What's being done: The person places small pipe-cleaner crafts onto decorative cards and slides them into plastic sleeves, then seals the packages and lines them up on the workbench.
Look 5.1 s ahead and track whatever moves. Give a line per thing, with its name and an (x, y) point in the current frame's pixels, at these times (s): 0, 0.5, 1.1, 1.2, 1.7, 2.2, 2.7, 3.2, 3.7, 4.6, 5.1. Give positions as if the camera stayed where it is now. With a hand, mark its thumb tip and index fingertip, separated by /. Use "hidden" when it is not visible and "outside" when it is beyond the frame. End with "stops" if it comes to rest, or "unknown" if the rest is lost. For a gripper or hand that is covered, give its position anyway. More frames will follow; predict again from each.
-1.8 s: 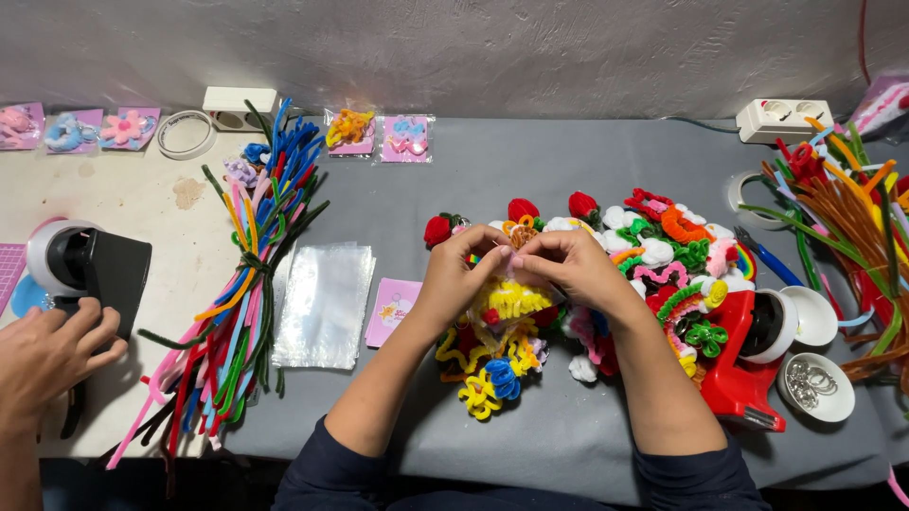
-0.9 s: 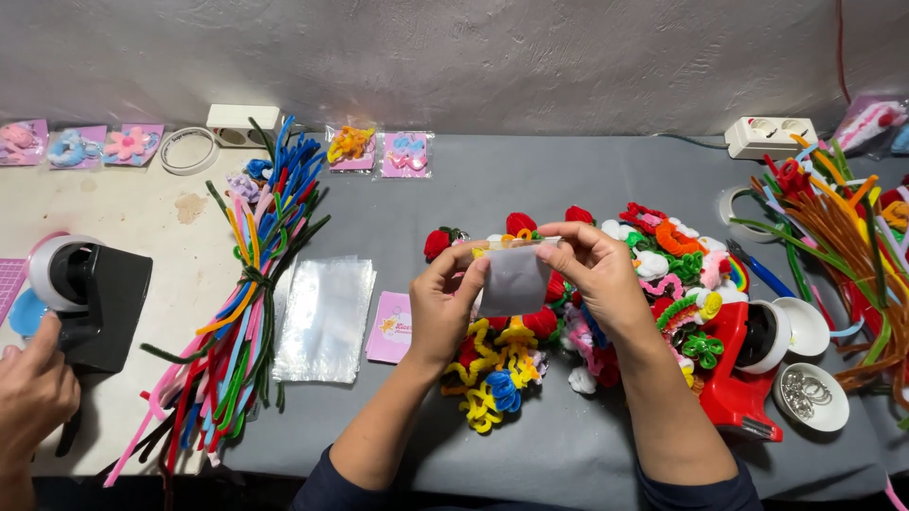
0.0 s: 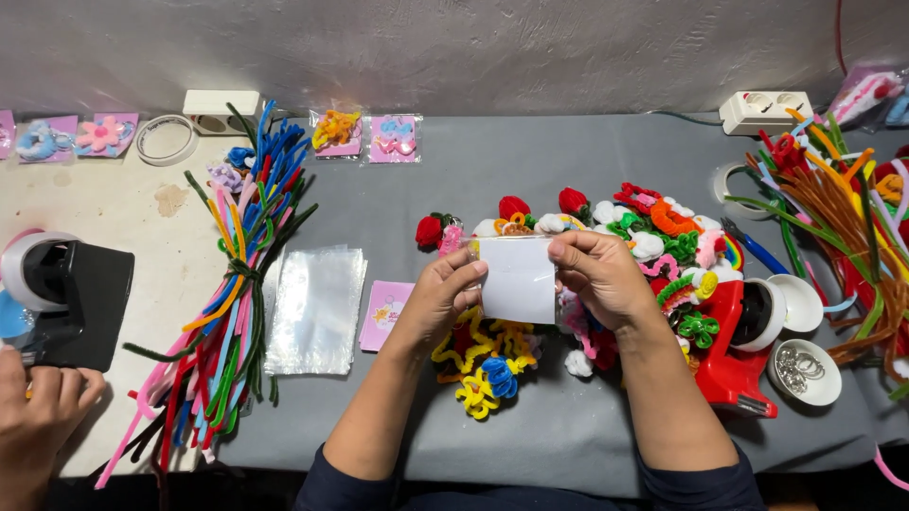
packaged yellow pipe-cleaner craft: (516, 277) (496, 267) (486, 261) (486, 260) (487, 264) (487, 263) (488, 261) (483, 256) (481, 241) (475, 218) (475, 225)
left hand: (486, 266)/(496, 251) (473, 255)/(478, 251) (456, 253)/(467, 240) (456, 255)/(467, 236) (457, 256)/(468, 239) (458, 257)/(468, 245) (459, 254)/(469, 244) (453, 249)/(463, 241) (451, 239)/(462, 244) (454, 227)/(446, 214) (457, 233)/(450, 217)
right hand: (549, 244)/(545, 252) (637, 289)/(635, 262) (777, 399)/(767, 389) (775, 396)/(761, 388) (770, 403)/(766, 397) (772, 400)/(774, 395) (760, 427)/(761, 423) (754, 420)/(755, 418) (673, 425)/(674, 434) (494, 219)/(495, 220) (487, 219)/(490, 221)

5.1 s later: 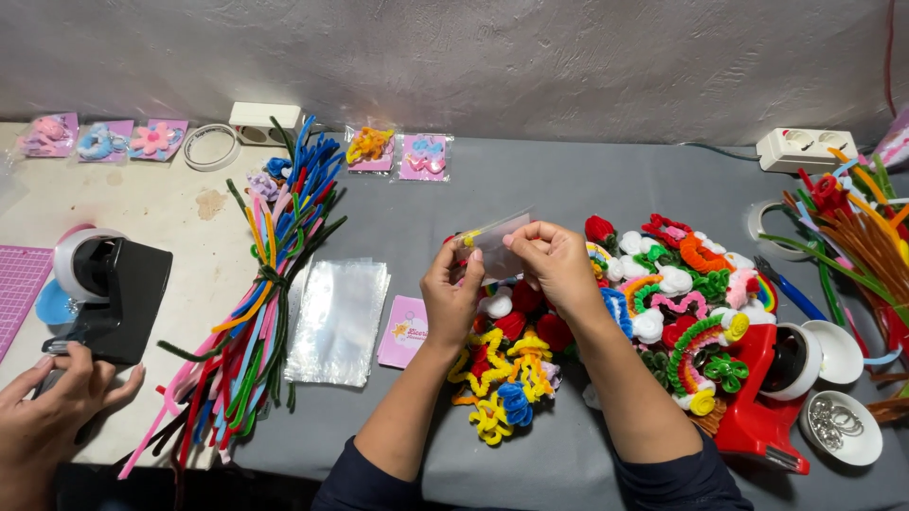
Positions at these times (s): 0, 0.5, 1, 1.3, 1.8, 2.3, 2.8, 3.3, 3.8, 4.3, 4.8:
packaged yellow pipe-cleaner craft: (496, 246) (495, 248) (476, 243) (479, 281) (502, 272) (492, 240) (473, 218) (505, 239) (496, 263) (495, 269) (480, 268)
left hand: (478, 252)/(472, 237) (478, 256)/(472, 240) (445, 243)/(453, 234) (475, 255)/(508, 252) (489, 269)/(489, 243) (482, 260)/(477, 230) (473, 255)/(462, 223) (480, 267)/(478, 231) (474, 252)/(469, 251) (466, 244)/(467, 237) (437, 248)/(441, 248)
right hand: (508, 241)/(511, 243) (502, 243)/(508, 244) (518, 227)/(528, 221) (507, 275)/(492, 221) (515, 249)/(513, 225) (512, 246)/(536, 196) (511, 259)/(519, 214) (546, 213)/(545, 196) (527, 224)/(524, 222) (524, 228)/(521, 235) (506, 248)/(500, 229)

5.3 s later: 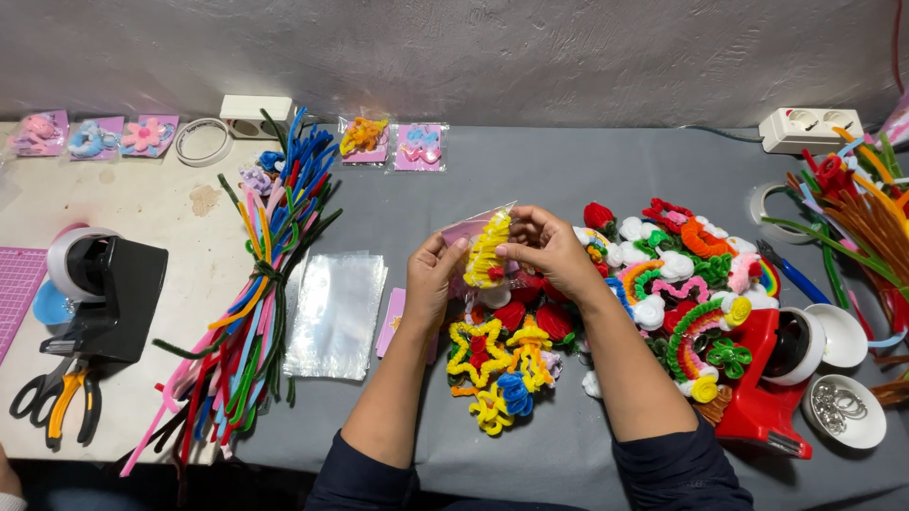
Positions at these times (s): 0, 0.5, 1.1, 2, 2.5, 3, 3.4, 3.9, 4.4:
packaged yellow pipe-cleaner craft: (481, 251) (482, 252) (477, 252) (500, 215) (465, 175) (484, 143) (479, 142) (475, 148) (475, 148)
left hand: (460, 247)/(460, 236) (462, 244)/(464, 234) (458, 234)/(466, 240) (474, 244)/(459, 224) (464, 193)/(437, 183) (477, 151)/(458, 125) (468, 163)/(477, 147) (388, 182)/(386, 164) (325, 310)/(298, 296)
right hand: (500, 251)/(506, 217) (497, 253)/(503, 222) (494, 266)/(498, 200) (515, 219)/(540, 179) (538, 266)/(562, 218) (518, 320)/(522, 283) (517, 321)/(519, 292) (511, 314)/(512, 292) (469, 317)/(469, 299)

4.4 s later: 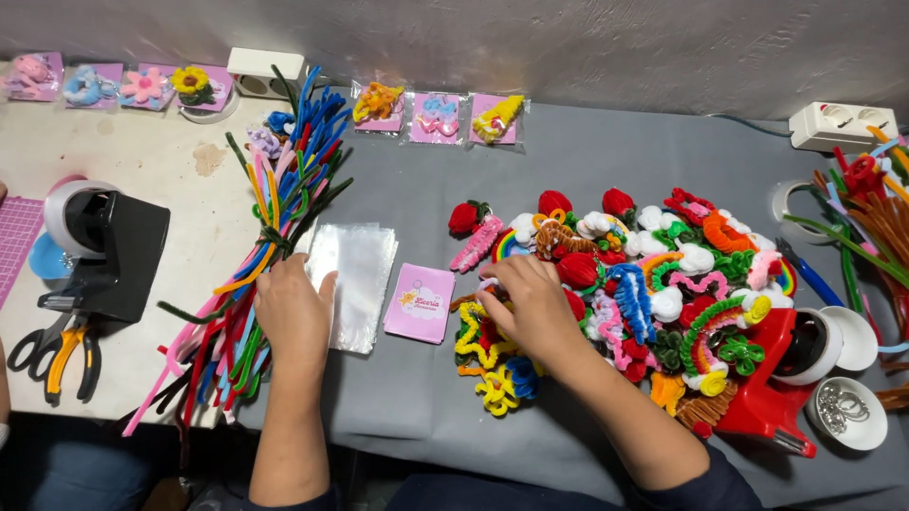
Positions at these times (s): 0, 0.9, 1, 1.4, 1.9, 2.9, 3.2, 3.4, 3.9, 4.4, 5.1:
pink printed card: (420, 302) (423, 287) (433, 275) (578, 177) (570, 196) (534, 286) (528, 287) (478, 219) (462, 206) (473, 222) (444, 203)
clear plastic sleeve: (348, 287) (349, 284) (340, 274) (478, 269) (512, 273) (527, 297) (522, 296) (476, 229) (464, 219) (472, 233) (449, 216)
left hand: (332, 280)/(305, 263) (317, 271)/(309, 268) (312, 259)/(306, 259) (453, 254)/(457, 258) (491, 266)/(489, 263) (528, 286)/(531, 283) (519, 282)/(524, 276) (472, 217)/(473, 215) (445, 197)/(450, 200) (464, 208)/(469, 211) (428, 196)/(435, 203)
right hand: (481, 296)/(483, 278) (441, 280)/(438, 265) (451, 271)/(442, 248) (613, 195)/(624, 176) (610, 204)/(616, 187) (545, 264)/(538, 242) (535, 265)/(524, 260) (630, 180)/(621, 171) (555, 203)/(560, 190) (592, 199)/(595, 191) (550, 213)/(543, 188)

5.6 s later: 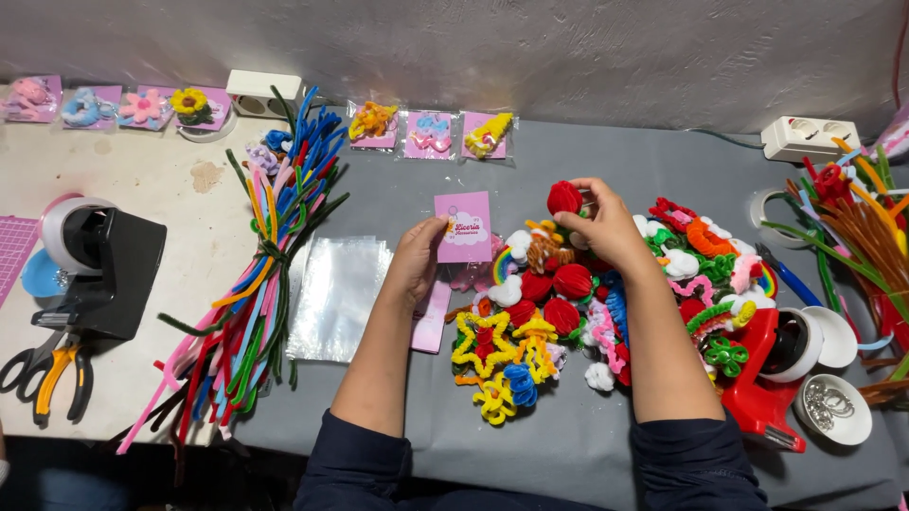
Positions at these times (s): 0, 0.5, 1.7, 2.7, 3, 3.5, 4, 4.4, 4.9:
pink printed card: (463, 227) (448, 214) (511, 284) (489, 300) (491, 306) (481, 304) (469, 252) (479, 261) (487, 249)
clear plastic sleeve: (464, 236) (450, 228) (515, 278) (492, 298) (495, 302) (486, 301) (471, 256) (493, 262) (494, 248)
red pipe-cleaner tulip: (565, 199) (586, 169) (552, 217) (529, 259) (529, 271) (515, 269) (528, 217) (520, 246) (518, 223)
left hand: (446, 218)/(454, 219) (429, 207)/(438, 208) (517, 292)/(497, 288) (489, 271)/(503, 268) (488, 269)/(501, 275) (484, 258)/(497, 268) (403, 216)/(462, 202) (461, 238)/(490, 218) (453, 231)/(474, 217)
right hand: (555, 225)/(565, 190) (588, 191)/(603, 167) (575, 223)/(568, 196) (556, 257)/(539, 237) (549, 260)/(540, 251) (533, 257)/(528, 248) (554, 225)/(555, 213) (547, 244)/(539, 241) (540, 227)/(546, 223)

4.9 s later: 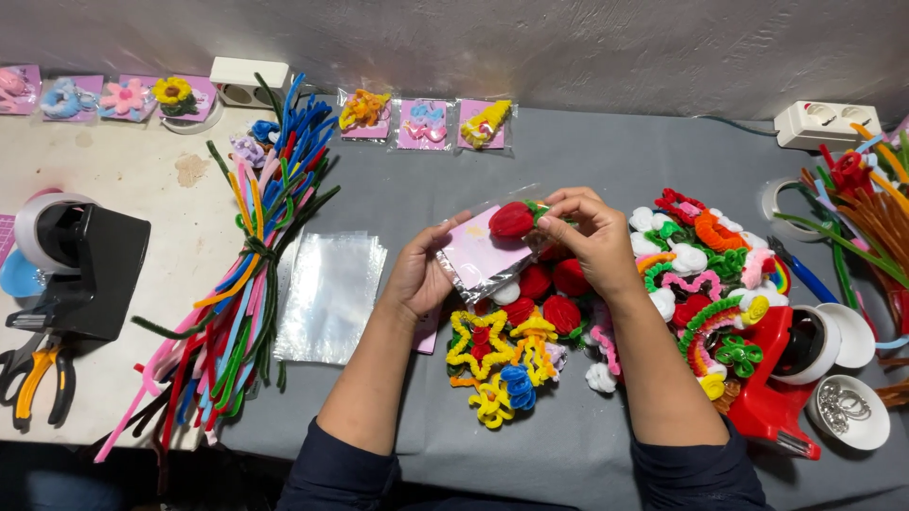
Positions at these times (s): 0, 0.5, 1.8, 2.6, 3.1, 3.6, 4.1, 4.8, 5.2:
clear plastic sleeve: (491, 244) (499, 239) (498, 243) (502, 241) (503, 237) (510, 234) (504, 247) (504, 240) (504, 250)
red pipe-cleaner tulip: (514, 220) (502, 233) (483, 237) (488, 237) (485, 241) (493, 245) (484, 242) (498, 241) (496, 264)
left hand: (449, 227)/(471, 212) (450, 219)/(470, 200) (448, 217)/(481, 210) (448, 218)/(483, 212) (481, 244)/(487, 223) (489, 254)/(489, 216) (467, 229)/(486, 223) (475, 241)/(477, 210) (491, 220)/(487, 215)
right hand: (539, 222)/(546, 218) (542, 219)/(535, 217) (542, 217)/(537, 207) (526, 237)/(520, 225) (529, 231)/(524, 214) (549, 216)/(531, 209) (563, 210)/(546, 194) (562, 211)/(564, 204) (555, 218)/(566, 191)

